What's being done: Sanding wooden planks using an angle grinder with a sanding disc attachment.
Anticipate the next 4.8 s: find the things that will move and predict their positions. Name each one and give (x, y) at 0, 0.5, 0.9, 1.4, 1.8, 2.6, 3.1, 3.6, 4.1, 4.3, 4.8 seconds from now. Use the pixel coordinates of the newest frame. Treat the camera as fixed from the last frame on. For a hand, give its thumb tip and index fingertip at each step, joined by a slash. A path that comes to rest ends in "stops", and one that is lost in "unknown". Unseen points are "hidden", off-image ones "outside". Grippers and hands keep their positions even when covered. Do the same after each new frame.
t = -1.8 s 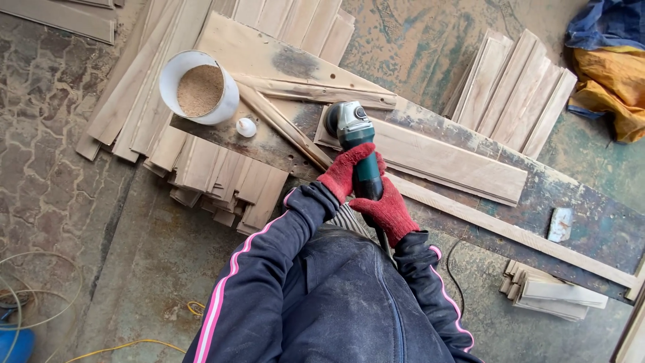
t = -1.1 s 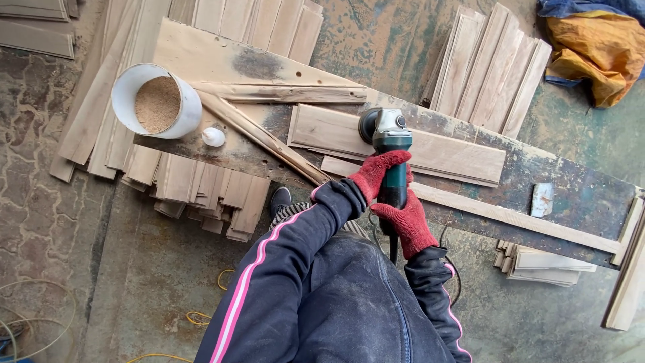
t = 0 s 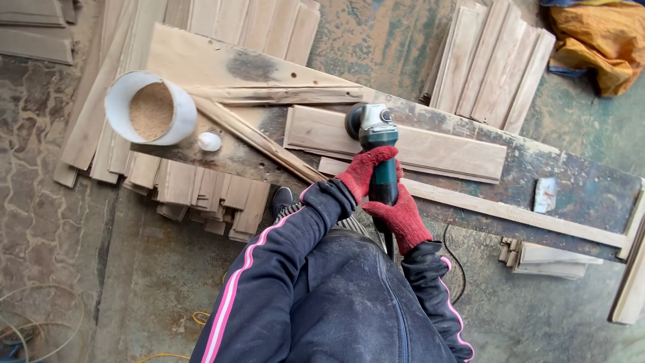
teal angle grinder: (380, 148) (388, 154) (344, 145) (348, 142) (339, 147) (343, 153) (334, 157) (353, 165) (354, 162) (334, 156) (382, 153)
left hand: (396, 151)/(391, 152) (403, 158)/(397, 156) (359, 144)/(362, 151) (363, 142)/(366, 148) (356, 146)/(359, 154) (360, 156)/(357, 157) (355, 159)/(352, 159) (372, 172)/(369, 167) (372, 168)/(370, 168) (346, 158)/(348, 160) (396, 155)/(393, 156)
right hand: (358, 209)/(381, 197) (361, 210)/(383, 201) (328, 212)/(351, 193) (329, 208)/(352, 191) (324, 215)/(348, 194) (334, 220)/(356, 199) (324, 223)/(347, 200) (338, 227)/(362, 209) (336, 218)/(362, 208) (317, 214)/(345, 197) (351, 203)/(374, 197)

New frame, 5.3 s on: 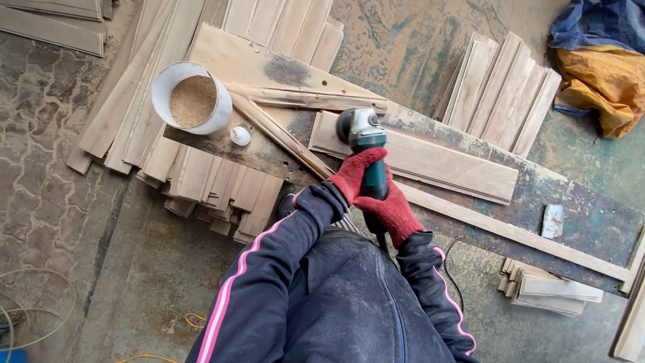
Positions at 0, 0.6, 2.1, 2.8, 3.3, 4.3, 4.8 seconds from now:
teal angle grinder: (369, 149) (406, 156) (371, 147) (382, 156) (348, 158) (365, 160) (377, 147)
left hand: (382, 152)/(377, 155) (419, 162)/(413, 162) (386, 151)/(380, 152) (398, 162)/(392, 162) (363, 162)/(360, 164) (379, 166)/(374, 168) (390, 154)/(386, 155)
right hand: (344, 203)/(367, 194) (375, 202)/(394, 199) (349, 200)/(369, 191) (356, 206)/(375, 198) (332, 209)/(356, 193) (345, 209)/(364, 195) (348, 193)/(368, 188)

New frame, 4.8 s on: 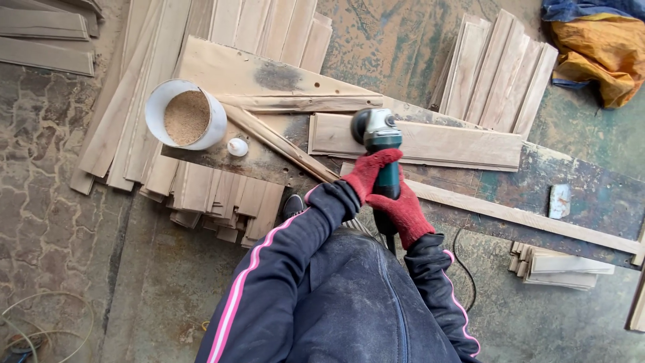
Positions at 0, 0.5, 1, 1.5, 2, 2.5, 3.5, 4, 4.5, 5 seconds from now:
teal angle grinder: (384, 149) (344, 152) (422, 168) (572, 253) (560, 247) (476, 188) (441, 179) (439, 179) (435, 177) (427, 173)
wide grooved wooden plank: (415, 142) (415, 142) (415, 142) (412, 145) (412, 152) (430, 156) stops
left hand: (398, 155)/(394, 155) (354, 152)/(356, 159) (441, 192)/(434, 179) (434, 170)/(432, 119) (421, 174)/(420, 136) (497, 208)/(488, 197) (466, 192)/(446, 186) (460, 191)/(442, 188) (455, 188)/(435, 184) (450, 182)/(433, 182)
right hand: (358, 198)/(377, 191) (332, 203)/(350, 168) (401, 210)/(411, 192) (529, 263)/(537, 245) (527, 262)/(530, 242) (449, 214)/(459, 203) (416, 223)/(433, 217) (419, 224)/(436, 215) (416, 226)/(432, 216) (410, 224)/(426, 212)

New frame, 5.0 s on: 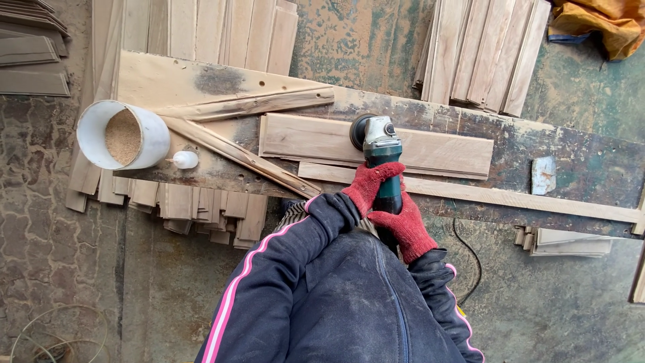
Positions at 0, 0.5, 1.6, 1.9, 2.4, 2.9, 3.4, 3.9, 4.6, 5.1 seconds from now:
teal angle grinder: (383, 158) (372, 153) (403, 166) (392, 164) (388, 165) (374, 164) (361, 160) (367, 148) (402, 155) (381, 150)
left hand: (407, 167)/(395, 165) (395, 158)/(384, 157) (428, 177)/(412, 173) (417, 175)/(402, 172) (412, 174)/(399, 172) (400, 172)/(387, 170) (383, 164)/(374, 167) (388, 150)/(378, 152) (426, 160)/(410, 160) (407, 154)/(392, 156)
right hand: (363, 215)/(384, 200) (353, 207)/(374, 194) (378, 216)/(397, 206) (371, 216)/(390, 205) (368, 218)/(387, 207) (353, 217)/(374, 203) (345, 217)/(366, 198) (350, 203)/(370, 189) (382, 205)/(400, 195) (362, 205)/(380, 193)

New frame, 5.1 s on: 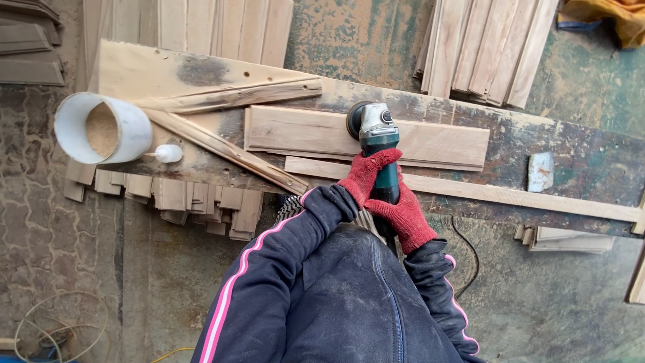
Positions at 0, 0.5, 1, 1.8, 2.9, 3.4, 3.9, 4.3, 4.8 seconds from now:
teal angle grinder: (380, 147) (352, 142) (366, 147) (366, 153) (379, 155) (391, 154) (352, 142) (313, 142) (312, 140)
left hand: (406, 152)/(391, 153) (379, 144)/(369, 147) (387, 151)/(376, 152) (389, 157)/(379, 157) (396, 163)/(387, 161) (405, 161)/(396, 159) (374, 144)/(367, 144) (325, 140)/(330, 144) (325, 140)/(331, 141)
right hand: (360, 204)/(379, 191) (333, 202)/(354, 186) (345, 203)/(366, 193) (343, 208)/(366, 196) (353, 209)/(375, 199) (357, 204)/(380, 197) (334, 201)/(356, 186) (304, 205)/(326, 186) (305, 203)/(328, 185)

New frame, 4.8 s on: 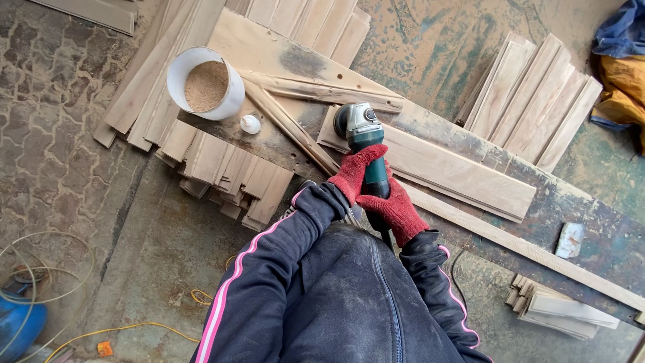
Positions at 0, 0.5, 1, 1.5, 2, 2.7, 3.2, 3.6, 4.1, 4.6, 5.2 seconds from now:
teal angle grinder: (367, 146) (397, 154) (431, 179) (422, 176) (374, 143) (367, 137) (354, 136) (377, 150) (349, 141) (414, 163) (424, 171)
left hand: (382, 149)/(380, 153) (422, 159)/(406, 161) (445, 186)/(432, 184) (437, 183)/(425, 183) (394, 150)/(384, 152) (388, 143)/(380, 147) (373, 141)/(372, 149) (391, 154)/(383, 157) (367, 151)/(361, 155) (428, 173)/(419, 172) (438, 182)/(427, 182)
right hand: (348, 201)/(368, 191) (369, 204)/(388, 197) (399, 223)/(416, 220) (391, 221)/(409, 215) (345, 193)/(364, 185) (334, 188)/(357, 183) (330, 192)/(351, 183) (348, 197)/(367, 193) (329, 189)/(348, 178) (383, 204)/(400, 202) (390, 211)/(405, 209)

